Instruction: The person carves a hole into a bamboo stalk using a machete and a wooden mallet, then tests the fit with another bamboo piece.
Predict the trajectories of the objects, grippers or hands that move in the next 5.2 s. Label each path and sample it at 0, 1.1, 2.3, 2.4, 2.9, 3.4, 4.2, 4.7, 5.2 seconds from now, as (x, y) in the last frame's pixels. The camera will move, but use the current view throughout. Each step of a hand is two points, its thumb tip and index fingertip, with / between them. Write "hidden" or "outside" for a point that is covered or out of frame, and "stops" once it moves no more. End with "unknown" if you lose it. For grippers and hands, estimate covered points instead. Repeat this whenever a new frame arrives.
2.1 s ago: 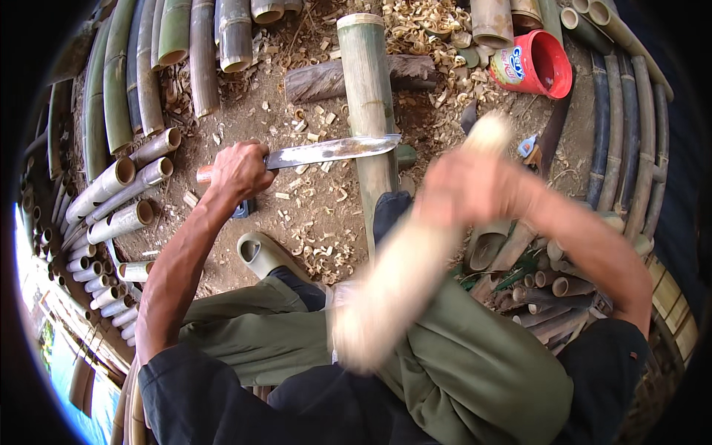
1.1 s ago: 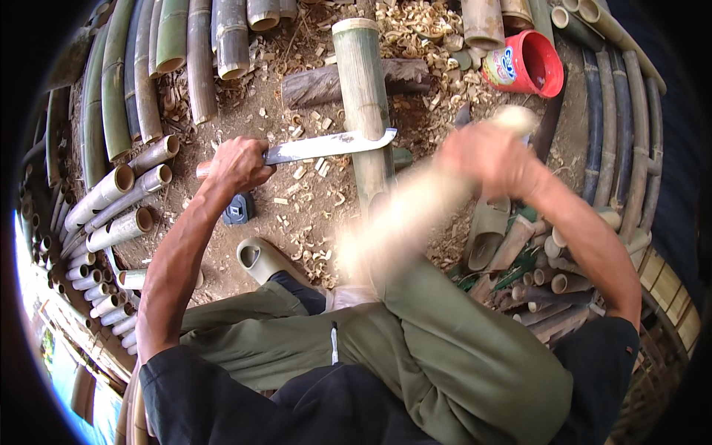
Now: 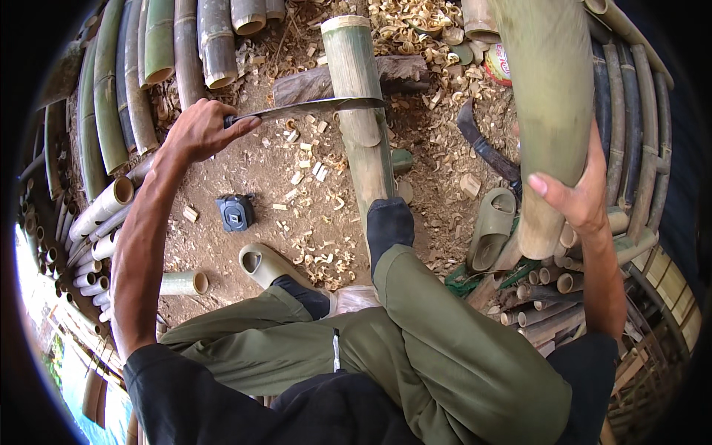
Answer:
machete with wooden handle: (291, 109) (285, 122) (258, 153) (179, 102) (173, 60) (194, 48) stops
wooden mallet: (551, 111) (380, 104) (407, 228) (418, 211) (433, 180) stops
curved carving knife with dark handle: (489, 152) (489, 152) (489, 152) (489, 152) (485, 143) (519, 155) (380, 153) (388, 116) (424, 75)
left hand: (258, 125)/(225, 134) (271, 134)/(245, 140) (253, 150)/(245, 160) (190, 113)/(209, 130) (183, 91)/(155, 94) (258, 108)/(243, 97) (390, 169)/(397, 195) (397, 136)/(416, 147) (369, 137)/(400, 150)
right hand: (531, 172)/(550, 91) (427, 152)/(419, 79) (456, 216)/(427, 186) (452, 233)/(452, 195) (484, 165)/(495, 137) (510, 179)/(512, 143) (395, 206)/(393, 180) (424, 169)/(415, 147) (392, 137)/(399, 130)

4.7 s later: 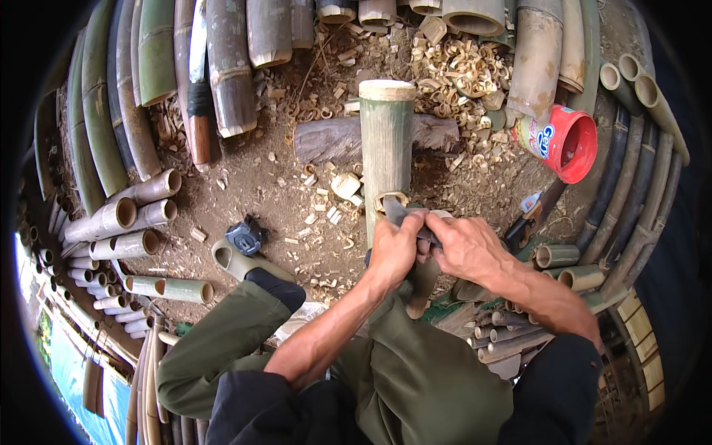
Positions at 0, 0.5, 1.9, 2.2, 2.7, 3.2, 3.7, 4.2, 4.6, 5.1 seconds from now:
curved carving knife with dark handle: (416, 225) (487, 230) (451, 246) (385, 282) (386, 279) (417, 266) (374, 239) (396, 320) (465, 275) (498, 183)
left hand: (415, 211)/(429, 221) (390, 217)/(415, 224) (355, 242)/(356, 230) (318, 274)/(323, 258) (334, 280)/(336, 266) (388, 297)/(380, 274) (309, 241)/(308, 235) (349, 281)/(329, 265) (435, 230)/(414, 248) (388, 195)/(407, 196)
right hand: (434, 247)/(429, 223) (411, 217)/(418, 209) (401, 206)/(386, 211) (379, 235)/(356, 236) (377, 240)/(363, 246) (397, 238)/(387, 247) (369, 213)/(352, 215) (382, 240)/(367, 234) (421, 254)/(422, 231) (419, 222)/(420, 218)

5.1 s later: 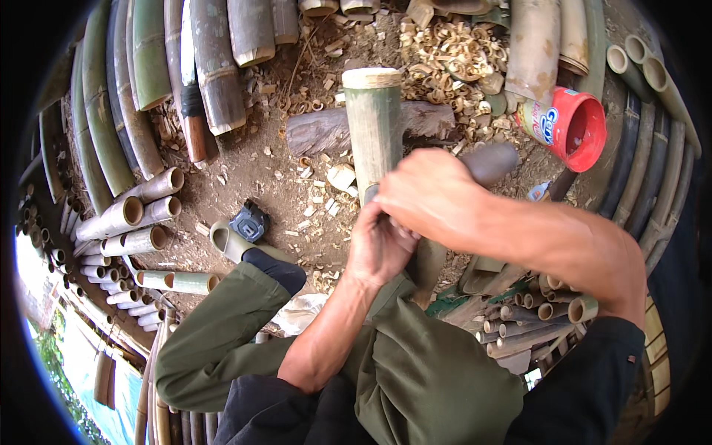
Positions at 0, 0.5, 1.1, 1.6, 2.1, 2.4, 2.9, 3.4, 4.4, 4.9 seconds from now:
curved carving knife with dark handle: (467, 169) (423, 205) (412, 242) (401, 244) (392, 252) (422, 237) (375, 244) (417, 209) (331, 241) (364, 222)
left hand: (381, 185)/(400, 186) (391, 198)/(409, 203) (403, 226)/(415, 240) (398, 217)/(407, 235) (390, 230)/(403, 236) (409, 217)/(434, 213) (376, 219)/(365, 241) (401, 196)/(423, 203) (324, 265)/(308, 244) (334, 246)/(326, 232)
right hand: (413, 213)/(414, 209) (421, 225)/(417, 213) (405, 253)/(414, 233) (408, 265)/(404, 237) (401, 267)/(398, 241) (433, 251)/(435, 228) (368, 257)/(376, 237) (431, 224)/(425, 206) (339, 218)/(327, 237) (377, 202)/(352, 208)

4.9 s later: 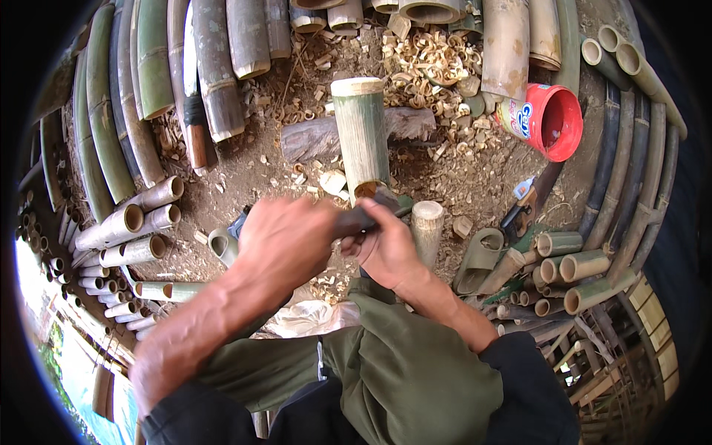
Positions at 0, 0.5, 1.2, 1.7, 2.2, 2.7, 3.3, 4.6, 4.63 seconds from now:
curved carving knife with dark handle: (352, 220) (363, 235) (375, 251) (333, 248) (334, 246) (389, 240) (349, 207) (395, 203) (395, 201)
left hand: (324, 243)/(316, 230) (347, 220)/(337, 214) (373, 283)/(361, 257) (297, 261)/(305, 243) (297, 255)/(303, 244) (394, 276)/(376, 247) (321, 215)/(314, 207) (385, 192)/(399, 214) (381, 191)/(395, 211)
right hand: (363, 202)/(340, 208) (381, 190)/(358, 190) (372, 233)/(367, 236) (350, 237)/(336, 237) (356, 236)/(340, 233) (379, 226)/(379, 233) (370, 199)/(352, 195) (409, 215)/(409, 211) (406, 214)/(408, 214)

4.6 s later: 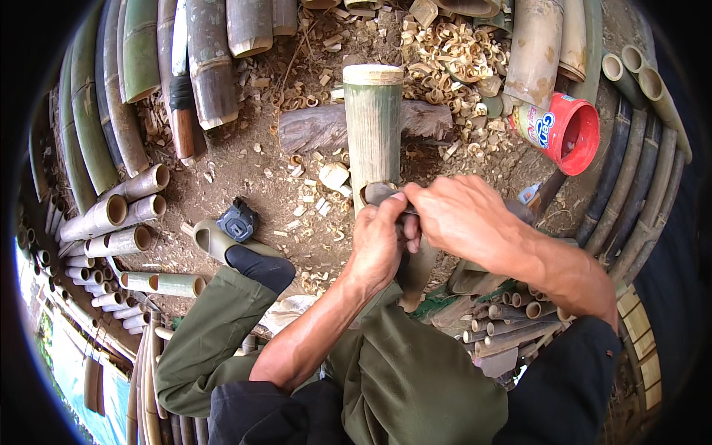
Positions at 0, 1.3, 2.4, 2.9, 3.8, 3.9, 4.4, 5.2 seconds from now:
curved carving knife with dark handle: (412, 206) (403, 241) (378, 242) (438, 187) (327, 236) (331, 227) (357, 233) (390, 241)
left hand: (396, 192)/(411, 216) (400, 218)/(412, 242) (373, 220)/(362, 235) (376, 192)/(406, 205) (309, 263)/(298, 243) (298, 253)/(291, 234) (370, 219)/(368, 202) (396, 275)/(381, 265)
right hand: (424, 221)/(424, 221) (413, 261)/(412, 238) (370, 251)/(375, 231) (414, 215)/(415, 206) (336, 211)/(319, 233) (345, 202)/(319, 219) (407, 197)/(381, 193) (385, 219)/(380, 227)

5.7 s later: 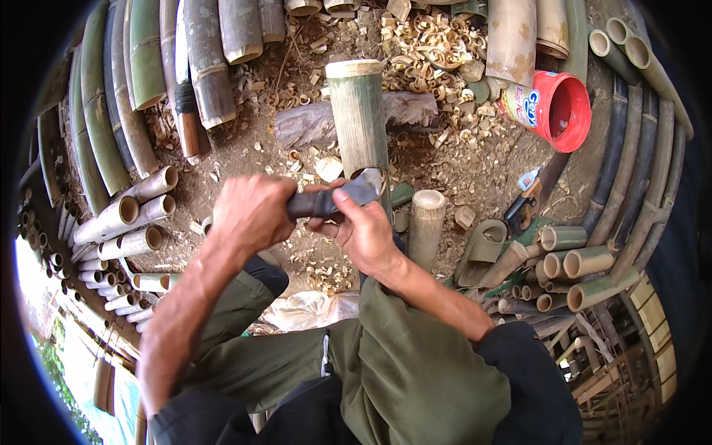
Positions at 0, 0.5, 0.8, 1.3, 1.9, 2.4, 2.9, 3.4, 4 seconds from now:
curved carving knife with dark handle: (325, 202) (338, 229) (455, 204) (451, 174) (468, 160) (393, 263) (396, 259) (410, 235) (390, 252)
left hand: (282, 209)/(281, 203) (303, 246)/(295, 236) (487, 263)/(458, 222) (387, 208)/(351, 181) (391, 200)/(367, 173) (380, 204)/(369, 173) (388, 203)/(372, 175) (396, 192)/(368, 173) (376, 202)/(365, 175)
right hand: (342, 192)/(331, 185) (361, 273)/(354, 266) (426, 229)/(441, 174) (414, 177)/(424, 169) (467, 141)/(464, 150) (381, 281)/(378, 268) (387, 278)/(383, 269) (398, 254)/(395, 249) (390, 274)/(381, 266)

